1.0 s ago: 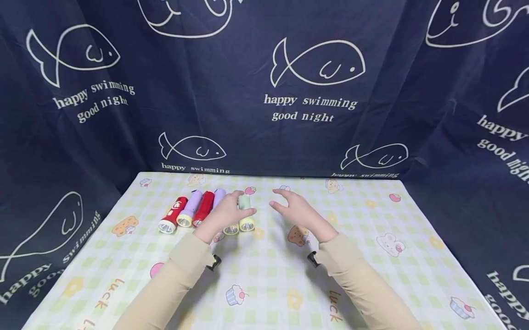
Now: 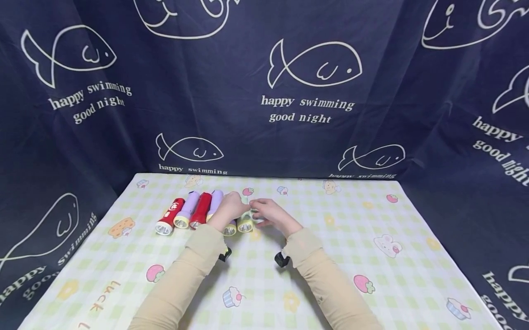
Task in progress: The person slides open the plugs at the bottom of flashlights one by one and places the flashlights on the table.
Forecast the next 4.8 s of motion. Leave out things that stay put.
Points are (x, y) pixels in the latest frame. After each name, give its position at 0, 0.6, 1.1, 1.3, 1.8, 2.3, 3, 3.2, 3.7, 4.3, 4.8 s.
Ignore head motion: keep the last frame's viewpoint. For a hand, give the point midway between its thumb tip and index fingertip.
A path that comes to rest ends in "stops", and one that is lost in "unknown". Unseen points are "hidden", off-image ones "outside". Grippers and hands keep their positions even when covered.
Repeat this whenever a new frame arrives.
light green flashlight: (245, 215) (247, 214) (248, 214) (248, 214) (251, 210) (255, 208) (261, 205) (262, 206) (264, 207) (264, 213) (264, 215)
left hand: (250, 209) (251, 208) (249, 208) (249, 208) (253, 207) (257, 198) (263, 197) (264, 197) stops
right hand: (255, 204) (255, 207) (255, 209) (255, 210) (259, 207) (263, 203) (269, 198) (270, 199) (272, 201) (273, 205) (273, 210)

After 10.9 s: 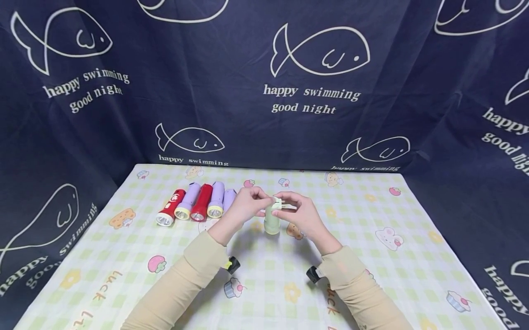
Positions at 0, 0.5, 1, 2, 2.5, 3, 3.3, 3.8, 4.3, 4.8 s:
light green flashlight: (273, 215) (273, 217) (273, 216) (279, 213) (282, 211) (283, 210) (283, 211) (283, 210) (283, 205) (286, 199)
left hand: (277, 202) (277, 202) (276, 202) (283, 198) (285, 200) (288, 201) (288, 202) (288, 201) (286, 194) (288, 187)
right hand: (279, 204) (277, 205) (278, 204) (286, 199) (291, 194) (293, 194) (292, 195) (293, 193) (294, 199) (294, 202)

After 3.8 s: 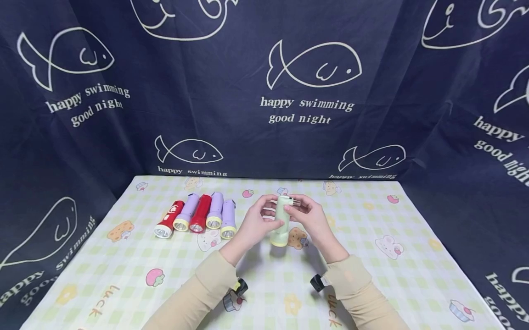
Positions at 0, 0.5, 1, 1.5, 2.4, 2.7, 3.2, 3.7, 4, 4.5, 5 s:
light green flashlight: (282, 220) (282, 214) (284, 209) (289, 209) (310, 203) (314, 202) (320, 203) (327, 206) (330, 211) (333, 215) (331, 220)
left hand: (286, 210) (284, 203) (286, 196) (292, 198) (313, 207) (317, 206) (324, 208) (332, 211) (335, 215) (338, 218) (338, 223)
right hand: (292, 203) (292, 208) (292, 211) (297, 212) (319, 205) (323, 204) (331, 202) (338, 201) (339, 205) (341, 208) (340, 214)

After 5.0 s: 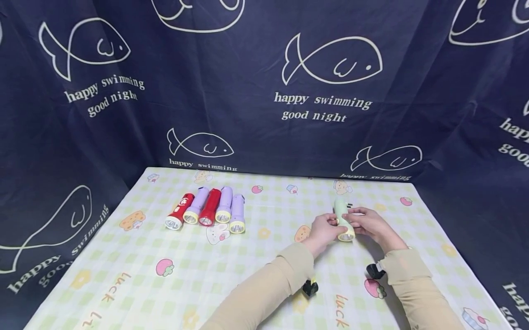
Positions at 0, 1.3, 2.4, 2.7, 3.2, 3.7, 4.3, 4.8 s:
left hand: (349, 224) (347, 224) (333, 212) (328, 205) (313, 194) (297, 196) (270, 199) (254, 204)
right hand: (351, 214) (350, 216) (352, 209) (346, 205) (329, 199) (314, 196) (294, 197) (281, 204)

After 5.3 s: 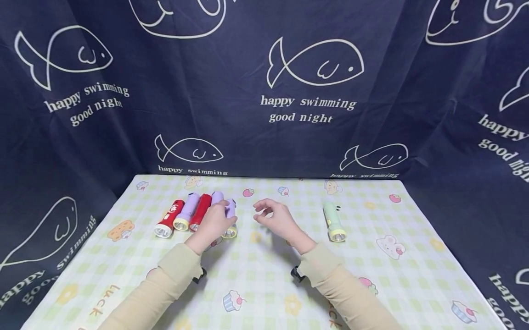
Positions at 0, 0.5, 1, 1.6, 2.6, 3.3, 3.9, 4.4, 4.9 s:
purple flashlight with yellow rim: (231, 219) (232, 219) (234, 218) (235, 219) (234, 220) (234, 220) (236, 218) (241, 217) (244, 216)
left hand: (236, 211) (237, 211) (240, 209) (240, 207) (238, 210) (240, 209) (242, 207) (245, 205) (248, 204)
right hand: (259, 212) (248, 221) (242, 223) (240, 222) (241, 223) (241, 223) (244, 220) (249, 215) (252, 212)

